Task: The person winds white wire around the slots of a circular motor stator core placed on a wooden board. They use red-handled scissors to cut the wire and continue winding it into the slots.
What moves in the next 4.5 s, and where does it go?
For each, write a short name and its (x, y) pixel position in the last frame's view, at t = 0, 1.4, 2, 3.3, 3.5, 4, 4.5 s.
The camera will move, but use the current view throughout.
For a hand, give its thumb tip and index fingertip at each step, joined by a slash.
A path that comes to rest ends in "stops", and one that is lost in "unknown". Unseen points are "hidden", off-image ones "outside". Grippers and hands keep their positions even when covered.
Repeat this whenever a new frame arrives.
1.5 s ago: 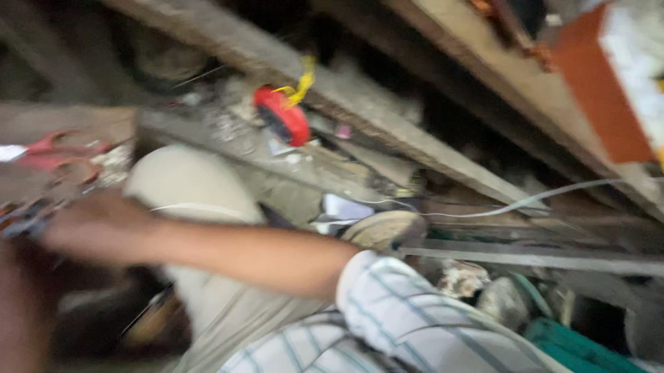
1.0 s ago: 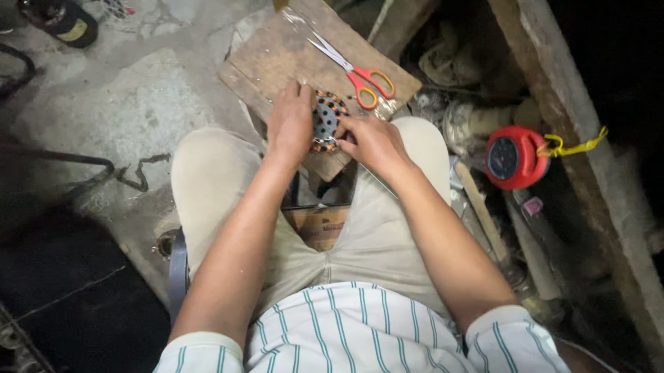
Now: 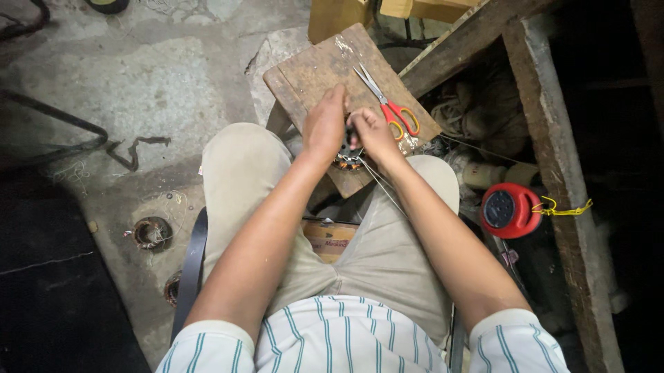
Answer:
circular motor stator with copper coils: (350, 147) (357, 132) (362, 131) (366, 127) stops
white winding wire: (386, 191) (453, 249) (403, 190) (449, 178) (450, 178) (445, 177) (445, 181)
left hand: (342, 105)/(342, 98) (357, 144)/(354, 113) (358, 146)/(353, 110) (353, 133)/(363, 113) (357, 132)/(364, 131) (356, 135)/(360, 133) (362, 123)/(362, 123)
right hand: (353, 114)/(349, 123) (568, 334)/(555, 335) (385, 152)/(387, 149) (371, 148)/(380, 138) (370, 147)/(378, 139) (375, 150)/(379, 137) (372, 147)/(378, 131)

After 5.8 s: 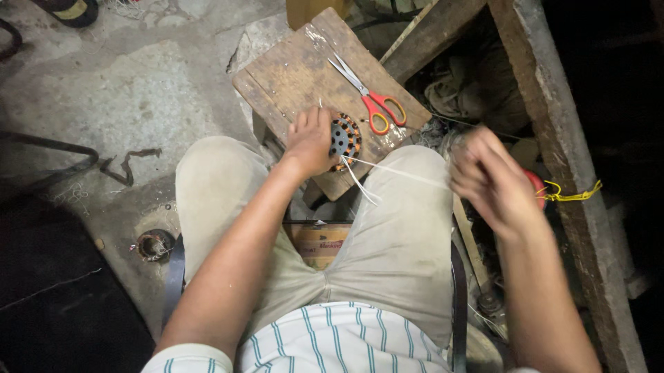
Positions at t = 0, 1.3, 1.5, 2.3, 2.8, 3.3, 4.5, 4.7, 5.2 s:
circular motor stator with copper coils: (339, 140) (329, 137) (323, 140) (319, 143) (322, 141) (321, 145) (343, 137) stops
white winding wire: (399, 174) (434, 264) (428, 266) (418, 260) (405, 230) (405, 230) (405, 230) (405, 230) (390, 211)
left hand: (335, 159)/(330, 113) (327, 151)/(321, 115) (322, 153)/(313, 118) (315, 165)/(308, 126) (321, 162)/(313, 123) (321, 165)/(314, 126) (337, 153)/(331, 115) (336, 150)/(337, 116) (338, 160)/(343, 154)
right hand: (479, 143)/(476, 162) (567, 357)/(553, 359) (551, 355)/(540, 361) (528, 337)/(533, 324) outside outside (466, 261)/(477, 247) (469, 267)/(464, 263) (427, 223)/(418, 224)

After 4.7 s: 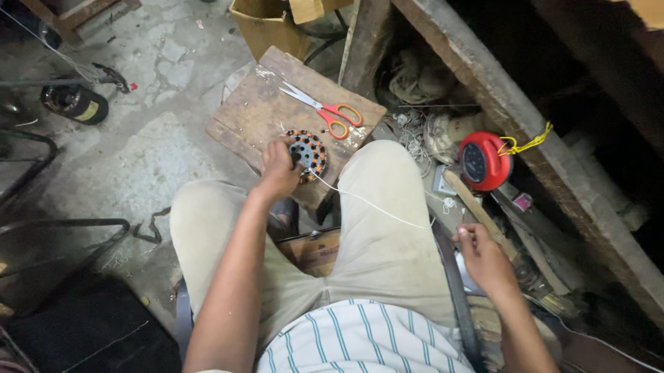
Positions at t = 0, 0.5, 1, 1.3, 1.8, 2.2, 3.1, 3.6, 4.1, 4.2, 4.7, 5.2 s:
white winding wire: (376, 207) (378, 201) (381, 209) (400, 193) (438, 239) (358, 186) (329, 164) (325, 163) (371, 139) (371, 139) (366, 138) (362, 138)
left hand: (302, 166)/(290, 137) (305, 174)/(306, 168) (303, 175)/(306, 173) (302, 176)/(309, 175) (300, 176)/(308, 176) (308, 197)/(315, 172) (319, 211)/(315, 169) (323, 208)/(317, 169) stops
right hand: (461, 231)/(459, 228) (420, 201)/(415, 204) (428, 140)/(420, 131) (535, 128)/(511, 119) (620, 245)/(617, 237) (373, 159)/(373, 155) (322, 156)/(325, 153) (321, 154)/(327, 151) (318, 162)/(325, 157) (317, 163)/(326, 157) (312, 159)/(322, 155) (310, 162)/(322, 157)

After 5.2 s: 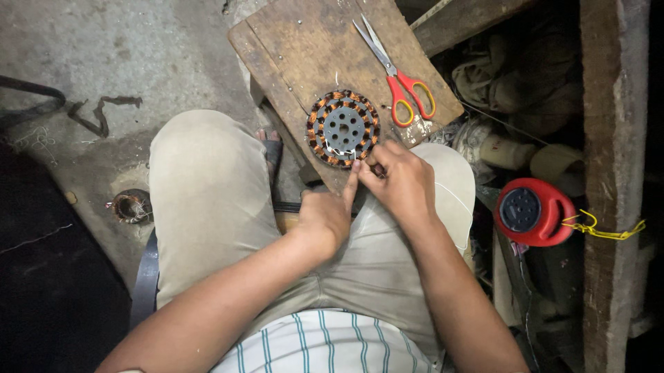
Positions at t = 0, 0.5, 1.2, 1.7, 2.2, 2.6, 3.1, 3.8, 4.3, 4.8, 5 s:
left hand: (338, 210)/(353, 162) (338, 194)/(348, 143) (337, 204)/(350, 147) (343, 205)/(349, 150) (352, 217)/(349, 152) (349, 210)/(349, 151) (348, 209)/(349, 151) (342, 204)/(348, 151) stops
right hand: (359, 164)/(376, 167) (365, 163)/(378, 164) (367, 162)/(372, 154) (366, 165)/(372, 161) (361, 165)/(367, 157) (367, 163)/(374, 159) (364, 166)/(372, 164) (370, 159)/(372, 152) (366, 159)/(369, 152) stops

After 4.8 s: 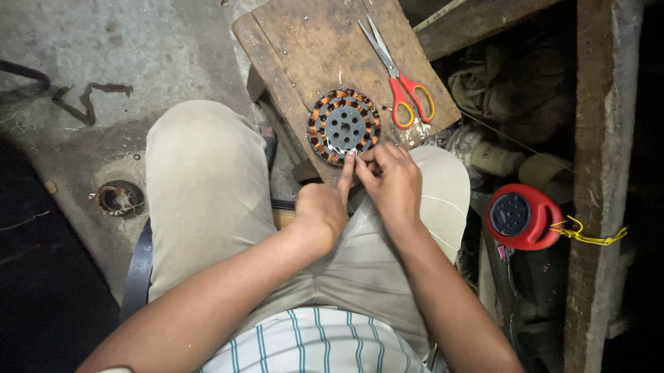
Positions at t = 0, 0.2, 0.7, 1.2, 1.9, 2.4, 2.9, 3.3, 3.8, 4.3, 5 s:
circular motor stator with copper coils: (344, 126) (345, 127) (341, 128) (343, 125) (346, 121) (354, 123) (346, 120) (338, 126) (323, 137) (328, 139) (329, 138)
white winding wire: (446, 203) (447, 203) (378, 189) (404, 210) (414, 208) (425, 183) (400, 100) (483, 249) (430, 289) (410, 266) (424, 275)
left hand: (334, 206)/(345, 155) (333, 205)/(344, 154) (332, 206)/(343, 154) (333, 203)/(346, 153) (334, 204)/(354, 150) (331, 203)/(353, 150) (328, 201)/(344, 149) (322, 195)/(340, 154) (312, 190)/(328, 159) (307, 198)/(329, 160) (305, 193)/(332, 159)
right hand: (358, 161)/(367, 162) (358, 159)/(366, 159) (366, 147)/(361, 139) (371, 145)/(363, 143) (368, 138)/(361, 126) (361, 83)/(365, 69) outside outside outside outside outside

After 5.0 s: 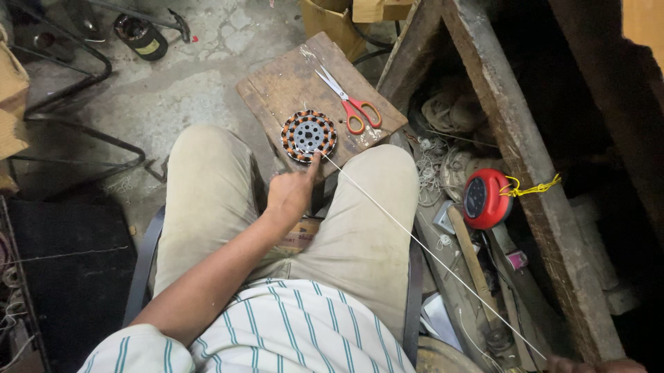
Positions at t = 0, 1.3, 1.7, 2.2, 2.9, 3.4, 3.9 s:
circular motor stator with copper coils: (309, 136) (319, 143) (318, 132) stops
white winding wire: (431, 254) (381, 206) (380, 192) (378, 181) (379, 179) (373, 175) (364, 174)
left hand: (300, 184)/(316, 151) (320, 171)/(326, 162) (326, 161)/(322, 146) (319, 154)/(329, 143) (328, 150)/(333, 140) (333, 141)/(332, 139) (320, 145)/(322, 141)
right hand: (588, 346)/(588, 349) (448, 167)/(440, 149) (341, 147)/(339, 139) (350, 149)/(346, 142) (350, 149)/(345, 142) (343, 144)/(337, 135) (341, 148)/(342, 142)

